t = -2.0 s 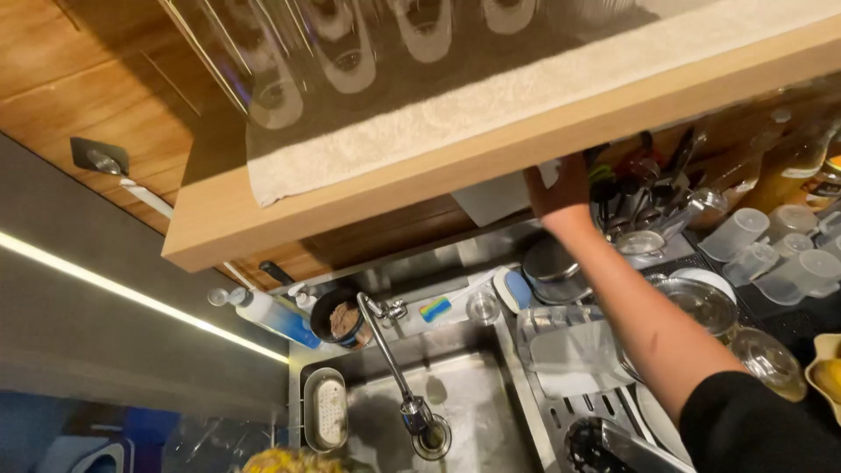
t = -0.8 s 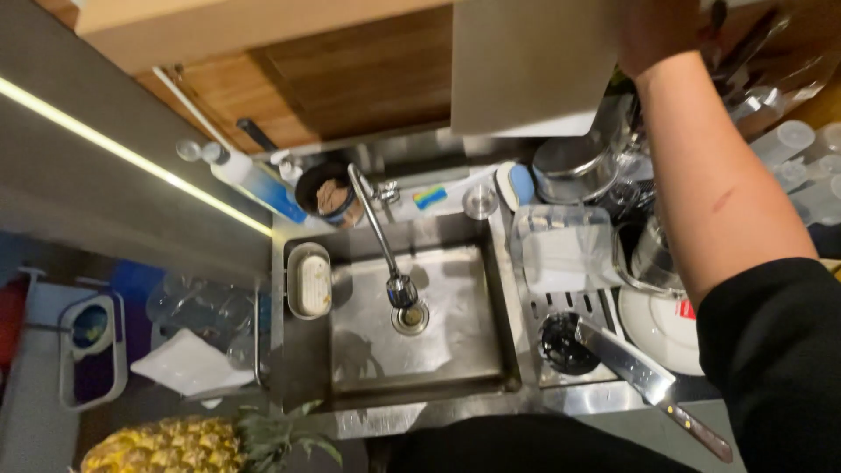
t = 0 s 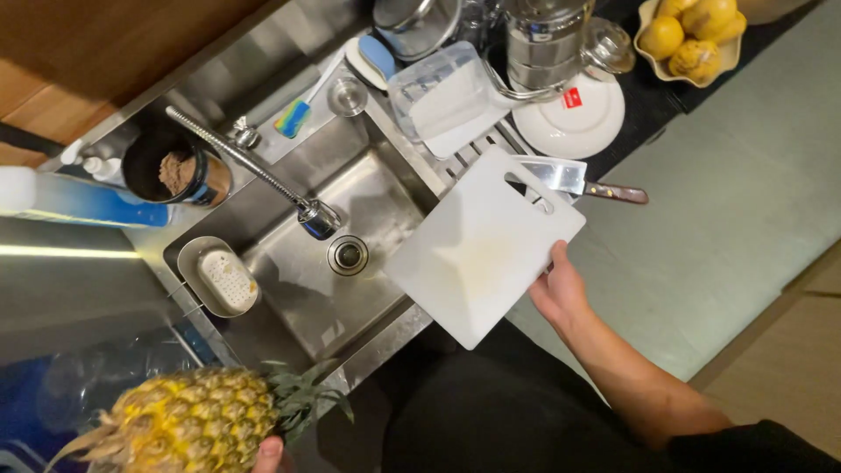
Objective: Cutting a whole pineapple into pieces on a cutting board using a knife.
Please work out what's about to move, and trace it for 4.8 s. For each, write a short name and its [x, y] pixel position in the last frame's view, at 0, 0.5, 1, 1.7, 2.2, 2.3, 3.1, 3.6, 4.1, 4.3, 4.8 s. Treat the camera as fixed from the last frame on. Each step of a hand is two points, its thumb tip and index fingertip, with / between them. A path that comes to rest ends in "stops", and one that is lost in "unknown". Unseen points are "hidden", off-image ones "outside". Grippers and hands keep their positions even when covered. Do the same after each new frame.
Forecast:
white plastic cutting board: [484, 244] [489, 227] [473, 227] stops
large knife with wooden handle: [572, 180] [572, 180] [623, 190] [646, 194] [603, 188] [600, 186] [486, 187] [534, 180] [592, 151] [594, 152] [508, 199]
pineapple (main piece): hidden [340, 333] [420, 281] [411, 275] [414, 266] [414, 267] [441, 241] [444, 243] [441, 256] [441, 254] [424, 246]
leafy pineapple crown: hidden [399, 373] [459, 332] [460, 320] [463, 316] [459, 321] [381, 336] [403, 351] [496, 231] [496, 228] [442, 192]
right hand: [558, 240]/[534, 236] [564, 251]/[544, 250] [624, 221]/[626, 209] [596, 267]/[606, 270] [562, 242]/[570, 241] [565, 239]/[569, 238] [541, 246]/[550, 247] [553, 221]/[552, 216] [582, 206]/[590, 208] [582, 208]/[586, 209] [524, 237]/[518, 224]

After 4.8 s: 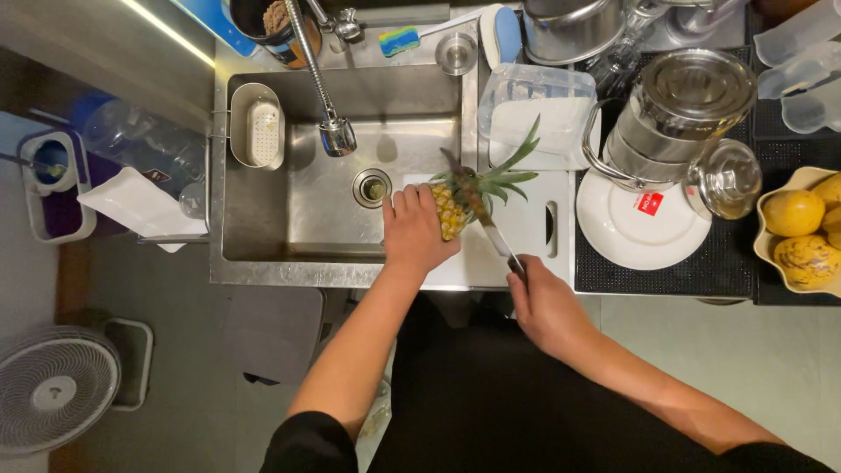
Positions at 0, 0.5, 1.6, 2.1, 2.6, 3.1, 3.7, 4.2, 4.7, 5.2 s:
large knife with wooden handle: [486, 221] [469, 218] [474, 240] [467, 219] [533, 257] [433, 218] [469, 229] [524, 237] [501, 236] [457, 238]
pineapple (main piece): [434, 214] [430, 212] [438, 211] [428, 213] [353, 239] [272, 241] [326, 228] [416, 221] [419, 235] [431, 224]
leafy pineapple crown: [486, 184] [481, 187] [479, 185] [475, 195] [475, 195] [380, 186] [292, 149] stops
left hand: [452, 243]/[424, 187] [449, 240]/[423, 182] [454, 237]/[424, 180] [447, 242]/[419, 183] [381, 267]/[324, 214] [244, 232]/[263, 222] [292, 216]/[323, 212] [398, 207]/[407, 223] [414, 244]/[379, 230] [444, 264]/[401, 214]
right hand: [510, 275]/[518, 262] [488, 254]/[511, 259] [487, 262]/[502, 262] [482, 259]/[497, 258] [538, 325]/[553, 313] [443, 262]/[456, 257] [473, 276]/[490, 273] [521, 294]/[533, 290] [507, 296]/[519, 293] [481, 290]/[495, 275]

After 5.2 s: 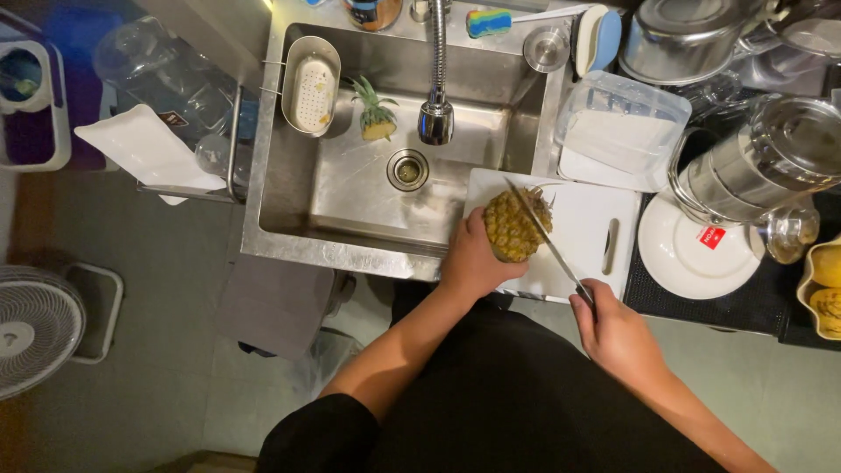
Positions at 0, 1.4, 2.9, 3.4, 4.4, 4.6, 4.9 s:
large knife with wooden handle: [549, 243] [516, 231] [498, 225] [493, 227] [555, 282] [569, 292] [533, 264]
pineapple (main piece): [514, 223] [500, 227] [491, 233] [491, 235] [482, 241] stops
left hand: [524, 267]/[480, 207] [517, 262]/[474, 205] [507, 269]/[472, 217] [507, 271]/[472, 215] [497, 277]/[464, 212] [499, 277]/[466, 213] [506, 277]/[470, 214]
right hand: [573, 301]/[586, 286] [541, 276]/[552, 278] [525, 272]/[545, 275] [516, 271]/[531, 270] [599, 330]/[608, 326] [612, 339]/[621, 334] [562, 311]/[575, 313]

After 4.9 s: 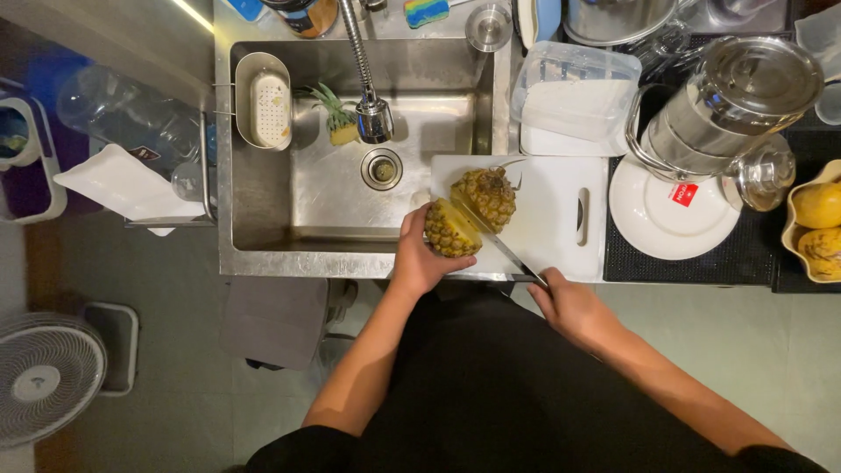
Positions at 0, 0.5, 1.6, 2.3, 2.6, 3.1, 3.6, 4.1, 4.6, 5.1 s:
large knife with wooden handle: [502, 246] [474, 223] [538, 250] [527, 263] [527, 263] [527, 263] [527, 263] [527, 263] [549, 250] [595, 242]
pineapple (main piece): [451, 230] [462, 232] [431, 224] [434, 227] [431, 224] [315, 316] [261, 377] [333, 273] [453, 255] [496, 239]
pineapple bottom end with stem: [485, 198] [485, 198] [485, 198] [473, 189] [484, 180] [507, 175] [314, 270] [315, 310] stops
left hand: [472, 261]/[432, 202] [481, 262]/[439, 207] [454, 255]/[408, 201] [458, 253]/[406, 200] [455, 245]/[404, 202] [307, 338]/[311, 302] [282, 385]/[251, 368] [361, 312]/[300, 255] [435, 251]/[450, 235] [478, 206]/[503, 229]
right hand: [532, 288]/[546, 289] [499, 262]/[515, 263] [584, 276]/[592, 258] [480, 210]/[444, 158] [499, 207]/[460, 154] [490, 236]/[447, 180] [322, 308]/[269, 262] [604, 213]/[607, 199] [613, 272]/[613, 250] [599, 294]/[608, 278]

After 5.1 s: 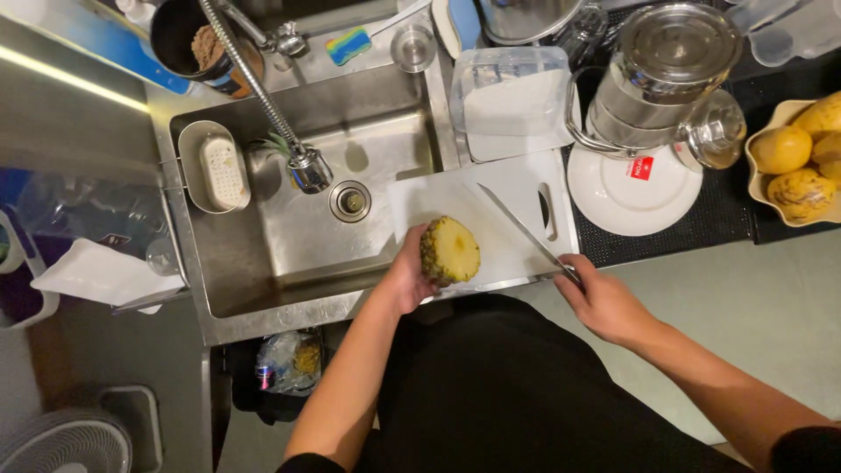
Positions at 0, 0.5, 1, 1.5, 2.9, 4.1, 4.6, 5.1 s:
large knife with wooden handle: [532, 236] [499, 233] [490, 236] [481, 227] [526, 229] [467, 231] [421, 285] [421, 285]
pineapple (main piece): [449, 251] [469, 233] [466, 232] [465, 234] [434, 247] [339, 322] hidden hidden
thin pineapple slice: hidden hidden hidden hidden [480, 201] [395, 246] [456, 192] [315, 310]
left hand: [422, 223]/[455, 239] [486, 266]/[438, 203] [483, 264]/[442, 202] [480, 262]/[442, 203] [459, 277]/[400, 222] [391, 323]/[268, 336] unknown
right hand: [556, 283]/[564, 265] [517, 279]/[519, 262] [513, 288]/[529, 288] [494, 273]/[512, 276] [549, 272]/[558, 265] [526, 239]/[527, 197] [520, 183]/[477, 144] [349, 326]/[301, 275]

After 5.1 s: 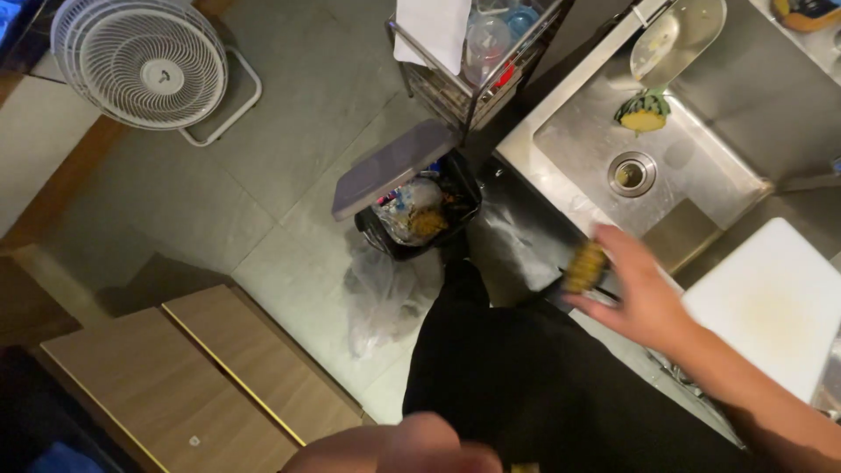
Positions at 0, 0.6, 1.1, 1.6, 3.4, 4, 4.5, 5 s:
large knife with wooden handle: [830, 383] [830, 383] [779, 365] [808, 389] outside outside [759, 43] outside
pineapple (main piece): hidden [473, 279] outside outside outside [479, 213] [454, 214] [483, 191]
thin pineapple slice: [586, 267] [387, 235] [387, 235] [387, 235] [387, 235] hidden hidden hidden
left hand: outside/[490, 336] [394, 259]/[515, 254] outside outside outside [507, 246]/[459, 186] [480, 236]/[431, 191] [509, 217]/[460, 166]
right hand: [578, 302]/[603, 231] [654, 306]/[674, 265] [752, 412]/[792, 409] [730, 426]/[756, 420] [739, 407]/[751, 395] [789, 247]/[786, 231] [762, 94]/[793, 51] [830, 170]/outside

